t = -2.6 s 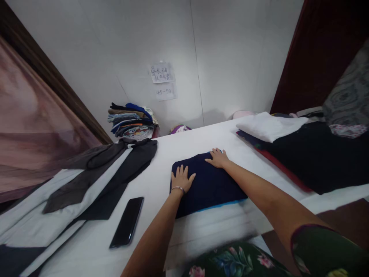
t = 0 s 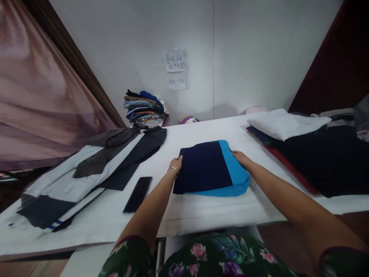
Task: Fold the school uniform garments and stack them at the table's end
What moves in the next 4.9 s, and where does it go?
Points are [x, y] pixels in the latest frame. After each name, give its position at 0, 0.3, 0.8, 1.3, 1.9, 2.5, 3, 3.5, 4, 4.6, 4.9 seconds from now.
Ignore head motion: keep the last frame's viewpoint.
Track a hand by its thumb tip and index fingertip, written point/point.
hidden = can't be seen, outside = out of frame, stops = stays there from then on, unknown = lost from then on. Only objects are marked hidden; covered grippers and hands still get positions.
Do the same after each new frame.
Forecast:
left hand: [183, 154]/[183, 158] [193, 156]/[187, 151] [196, 162]/[192, 156] [211, 181]/[214, 177] [213, 182]/[213, 175] [207, 184]/[206, 176] [195, 180]/[200, 179] [205, 186]/[203, 175] [198, 177]/[202, 178] [197, 181]/[202, 180] [197, 182]/[202, 181]
right hand: [227, 153]/[227, 155] [221, 148]/[222, 141] [235, 152]/[233, 150] [243, 190]/[247, 180] [238, 178]/[240, 175] [239, 179]/[243, 176] [238, 181]/[242, 175] [238, 181]/[244, 175] [237, 182]/[239, 172] [242, 179]/[234, 167] [242, 174]/[235, 169]

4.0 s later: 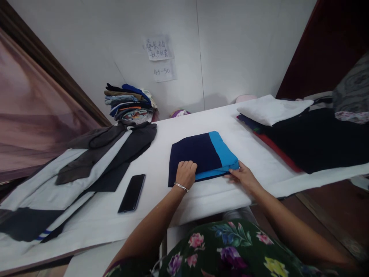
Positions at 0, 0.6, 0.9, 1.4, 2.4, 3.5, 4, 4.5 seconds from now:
left hand: [191, 171]/[196, 171] [191, 174]/[196, 172] [191, 175]/[196, 174] [185, 179]/[189, 177] [192, 164]/[188, 156] [198, 145]/[192, 142] [177, 156]/[173, 154] [178, 156]/[176, 161]
right hand: [229, 171]/[231, 161] [234, 168]/[226, 157] [234, 163]/[227, 158] [236, 168]/[230, 163] [207, 154]/[209, 146] [209, 146]/[213, 140] [211, 143]/[214, 138] [221, 146]/[221, 148]

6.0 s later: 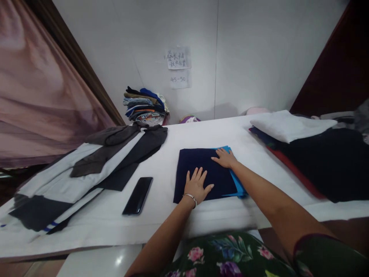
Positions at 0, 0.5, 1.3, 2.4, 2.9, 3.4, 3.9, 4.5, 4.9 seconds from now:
navy and bright blue uniform garment: [209, 174] [210, 173] [210, 173] [209, 173] [206, 137] [219, 173] [220, 176] [216, 177] [217, 178]
left hand: [213, 185]/[207, 171] [213, 185]/[208, 171] [211, 183]/[206, 171] [184, 159]/[184, 165] [180, 135]/[179, 131] [188, 183]/[192, 182] [193, 175]/[198, 170] [230, 197]/[230, 179] [226, 179]/[222, 167]
right hand: [212, 158]/[214, 152] [214, 159]/[216, 152] [235, 161]/[231, 165] [231, 156]/[225, 160] [236, 134]/[231, 126] [245, 172]/[242, 167] [251, 166]/[242, 163] [221, 157]/[227, 150] [222, 157]/[227, 151]

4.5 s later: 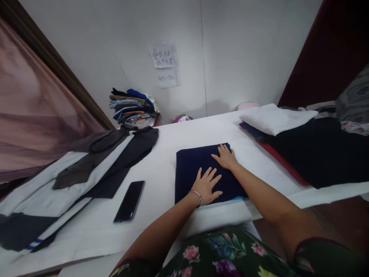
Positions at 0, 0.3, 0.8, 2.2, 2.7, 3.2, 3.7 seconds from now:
navy and bright blue uniform garment: [209, 175] [210, 176] [211, 176] [207, 177] [207, 178] [269, 154] [320, 146]
left hand: [222, 193]/[222, 176] [217, 176]/[213, 164] [201, 161]/[194, 154] [182, 170]/[187, 174] [182, 172]/[186, 171] [235, 150]/[238, 148] [309, 138]/[299, 139]
right hand: [213, 154]/[218, 147] [213, 154]/[218, 148] [214, 155]/[217, 149] [236, 159]/[231, 163] [238, 164]/[232, 155] [312, 132]/[303, 115] [332, 119]/[336, 113]

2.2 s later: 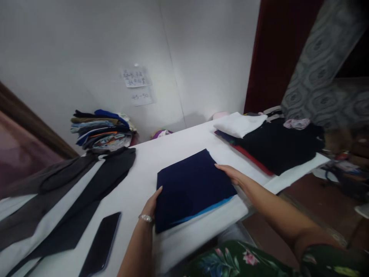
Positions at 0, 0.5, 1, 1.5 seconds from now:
navy and bright blue uniform garment: [191, 189] [191, 190] [239, 156] [274, 143]
left hand: [165, 188]/[171, 191] [165, 191]/[170, 188] [211, 158]/[214, 156] [265, 138]/[259, 140]
right hand: [215, 166]/[212, 170] [217, 170]/[211, 162] [264, 133]/[256, 121] [277, 122]/[279, 117]

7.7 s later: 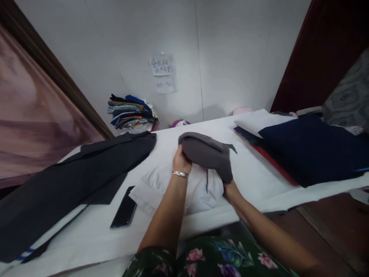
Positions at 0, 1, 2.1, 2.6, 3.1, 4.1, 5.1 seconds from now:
light and dark grey hoodie: [193, 173] [182, 178] [204, 128] [200, 150] [198, 160] [196, 170] [201, 178]
left hand: [181, 145]/[187, 141] [184, 154]/[177, 145] [89, 39]/[69, 7] unknown
right hand: [217, 177]/[214, 173] [213, 164]/[210, 158] [328, 62]/[315, 61] unknown

